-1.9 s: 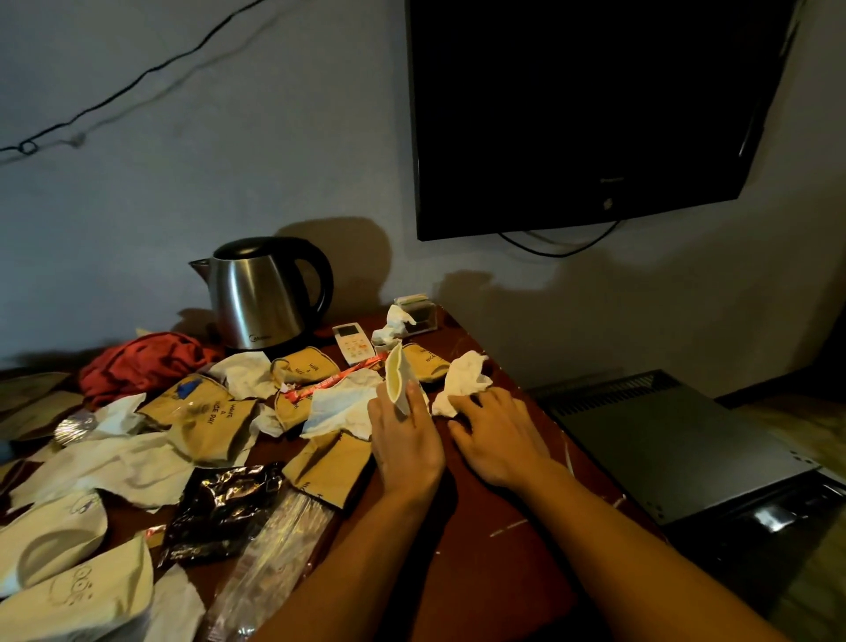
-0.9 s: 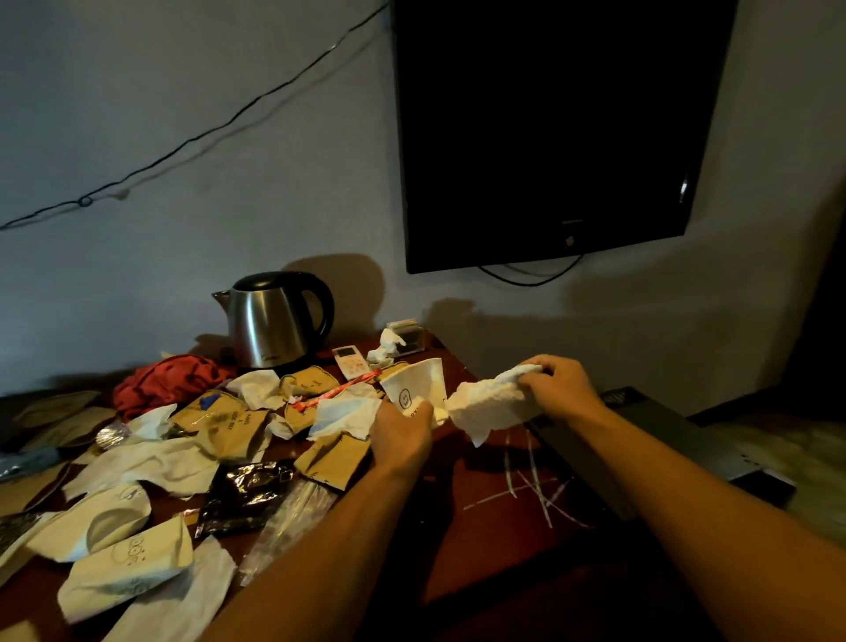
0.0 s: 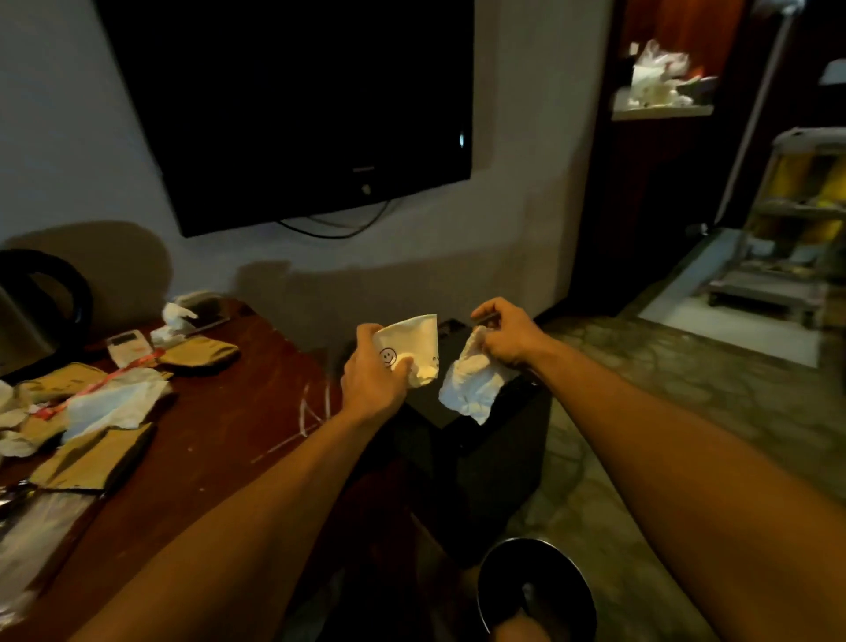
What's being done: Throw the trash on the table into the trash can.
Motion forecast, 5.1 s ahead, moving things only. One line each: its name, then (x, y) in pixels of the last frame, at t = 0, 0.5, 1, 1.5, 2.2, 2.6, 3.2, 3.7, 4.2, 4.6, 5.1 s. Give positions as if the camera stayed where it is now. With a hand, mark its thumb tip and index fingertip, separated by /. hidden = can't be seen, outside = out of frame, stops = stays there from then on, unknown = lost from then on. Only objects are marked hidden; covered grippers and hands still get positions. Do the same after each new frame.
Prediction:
flattened white paper cup: (408, 351) (506, 419) (513, 486) (525, 524) (551, 590) (551, 590) hidden hidden hidden hidden hidden
crumpled white tissue: (473, 379) (538, 452) (552, 546) (544, 623) (544, 623) (544, 623) hidden hidden hidden hidden hidden
flattened brown paper cup with lettering: (198, 352) (198, 352) (198, 352) (198, 352) (198, 352) (198, 352) (198, 352) (198, 352) (198, 352) (195, 348) (242, 332)
wadded white tissue: (173, 324) (173, 324) (173, 324) (173, 324) (173, 324) (173, 324) (173, 324) (173, 324) (173, 324) (173, 324) (209, 328)
left hand: (408, 357)/(385, 330) (486, 420)/(478, 410) (493, 483)/(488, 477) (504, 519)/(504, 515) (509, 496)/(492, 466) (492, 433)/(474, 401) (371, 393)/(351, 348) (249, 406)/(225, 365) (159, 370)/(136, 339) (175, 354)/(152, 322) (215, 345)/(184, 311)
right hand: (482, 338)/(473, 320) (548, 423)/(549, 419) (564, 517)/(566, 514) (529, 523)/(527, 510) (547, 488)/(548, 472) (507, 430)/(506, 394) (390, 392)/(383, 342) (274, 411)/(271, 355) (188, 394)/(186, 337) (197, 359)/(198, 343) (239, 326)/(255, 320)

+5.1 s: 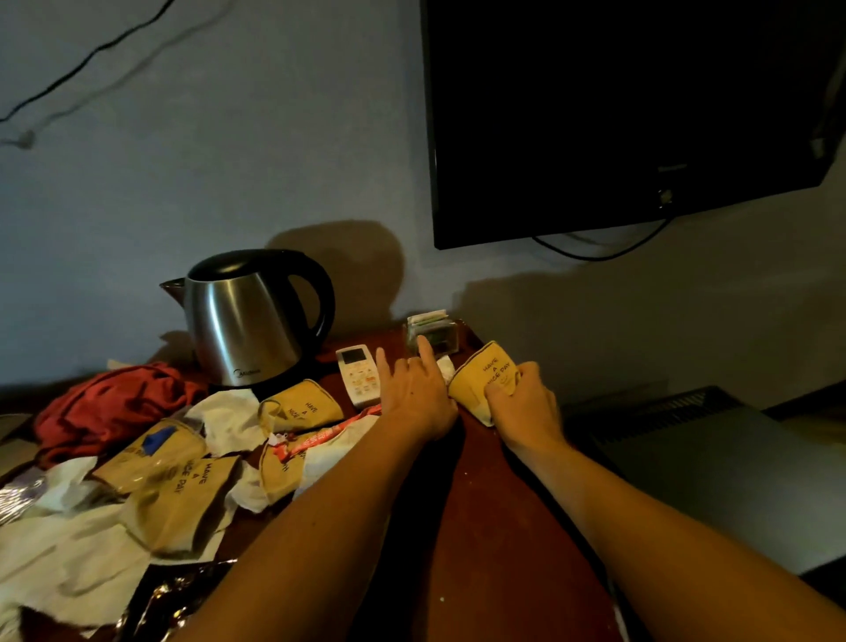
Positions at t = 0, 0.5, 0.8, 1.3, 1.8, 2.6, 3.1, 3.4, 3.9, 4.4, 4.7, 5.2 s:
flattened brown paper cup with lettering: (482, 381) (492, 400) (521, 411) (373, 488) (404, 483) (616, 517) outside outside outside outside outside outside
wadded white tissue: (446, 368) (465, 427) (466, 468) (457, 507) (468, 505) (797, 534) outside outside outside outside hidden hidden
left hand: (454, 396)/(425, 343) (485, 475)/(477, 430) (489, 509)/(475, 475) (386, 502)/(425, 525) (416, 497)/(408, 492) (594, 508)/(562, 447) outside outside outside outside outside outside
right hand: (490, 382)/(507, 374) (501, 414)/(511, 414) (524, 432)/(538, 427) (473, 521)/(463, 475) (498, 514)/(481, 488) (838, 479)/(812, 480) outside outside outside outside outside outside

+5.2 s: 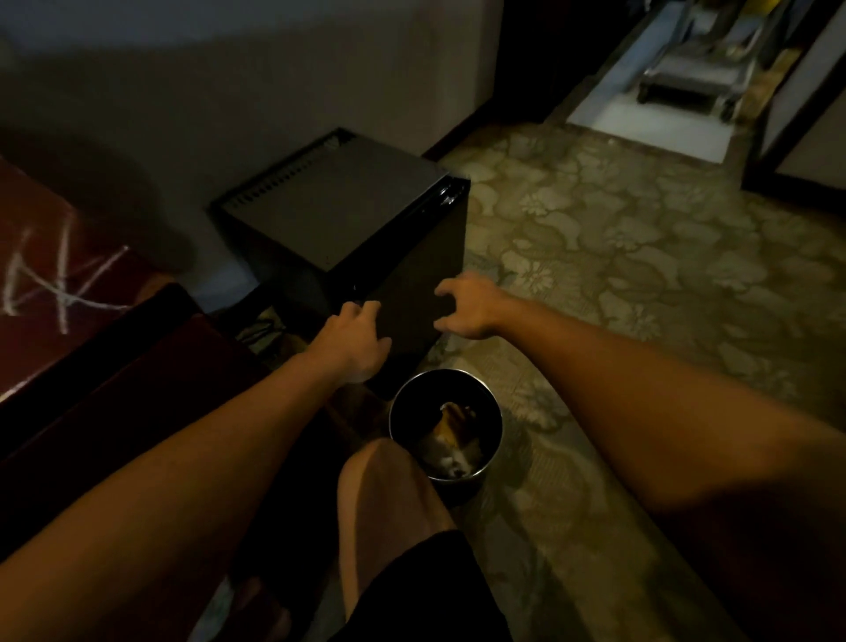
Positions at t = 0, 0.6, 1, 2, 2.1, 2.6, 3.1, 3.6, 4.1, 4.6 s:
left hand: (389, 333)/(374, 296) (278, 241)/(243, 167) (80, 265)/(20, 186) outside outside outside outside unknown
right hand: (435, 321)/(434, 284) (316, 229)/(291, 148) (95, 268)/(70, 165) outside outside outside outside outside outside outside

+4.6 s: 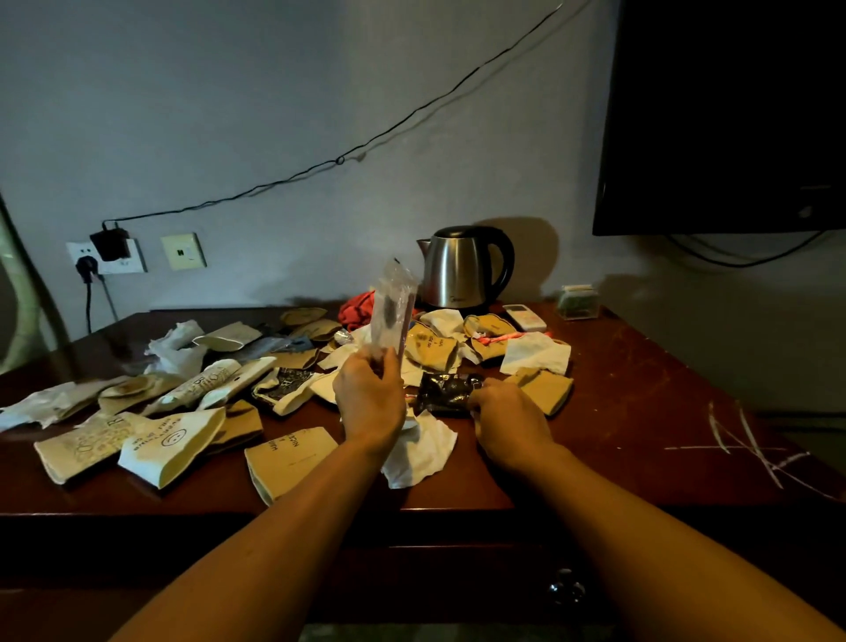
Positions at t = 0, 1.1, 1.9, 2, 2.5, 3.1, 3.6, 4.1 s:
clear plastic wrapper: (391, 311) (546, 328) outside outside outside outside outside outside
black foil wrapper: (448, 393) (635, 380) outside outside outside outside outside outside
left hand: (391, 347)/(395, 353) (510, 365)/(478, 332) (758, 399)/(755, 390) (802, 414)/(799, 404) outside outside outside outside
right hand: (471, 408)/(467, 401) (656, 345)/(651, 343) outside outside outside outside outside outside

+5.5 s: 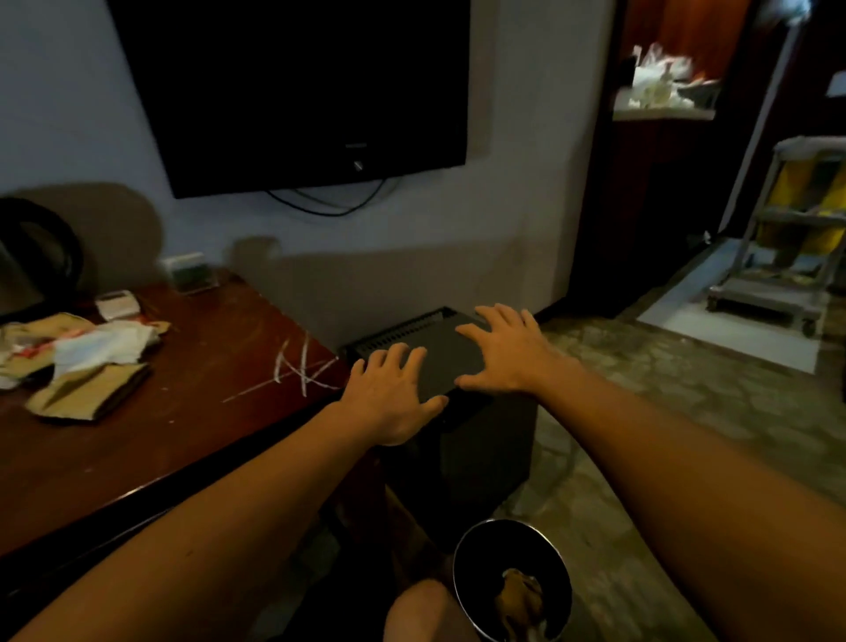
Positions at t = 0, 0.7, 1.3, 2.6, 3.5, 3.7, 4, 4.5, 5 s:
flattened brown paper cup: (87, 392) (87, 392) (87, 392) outside outside outside outside outside outside
left hand: (447, 392)/(422, 338) (227, 382)/(202, 337) (127, 400)/(93, 372) outside outside outside outside outside outside
right hand: (453, 376)/(457, 318) (248, 380)/(253, 317) (134, 407)/(138, 349) outside outside outside outside outside outside

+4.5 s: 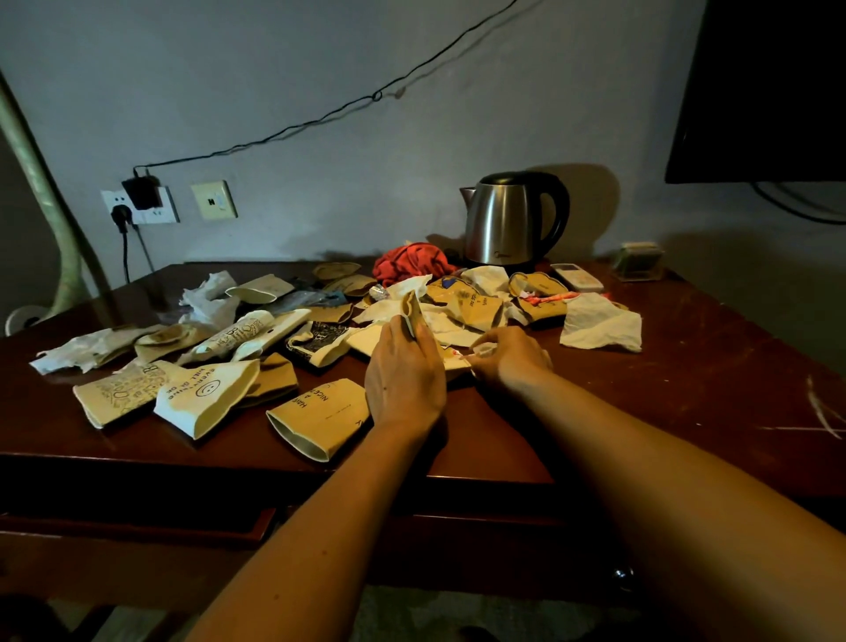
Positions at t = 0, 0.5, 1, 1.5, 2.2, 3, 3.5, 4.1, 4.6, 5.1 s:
flattened brown paper cup: (411, 315) (410, 315) (409, 316) (401, 317) (400, 318) (402, 316) (422, 313) (573, 318) (794, 369) outside
long white tissue: (484, 355) (480, 371) (479, 370) (491, 383) (467, 360) (477, 366) (561, 373) (712, 382) outside outside
left hand: (418, 318)/(418, 320) (419, 320)/(420, 323) (417, 320)/(416, 323) (412, 318)/(412, 328) (412, 319)/(409, 328) (414, 319)/(415, 334) (430, 323)/(420, 322) (561, 320)/(536, 274) (743, 320)/(742, 313) outside
right hand: (460, 356)/(472, 350) (466, 361)/(484, 353) (466, 358)/(480, 352) (471, 363)/(486, 354) (449, 353)/(475, 348) (456, 353)/(473, 353) (533, 336)/(529, 334) (667, 335)/(664, 334) outside outside

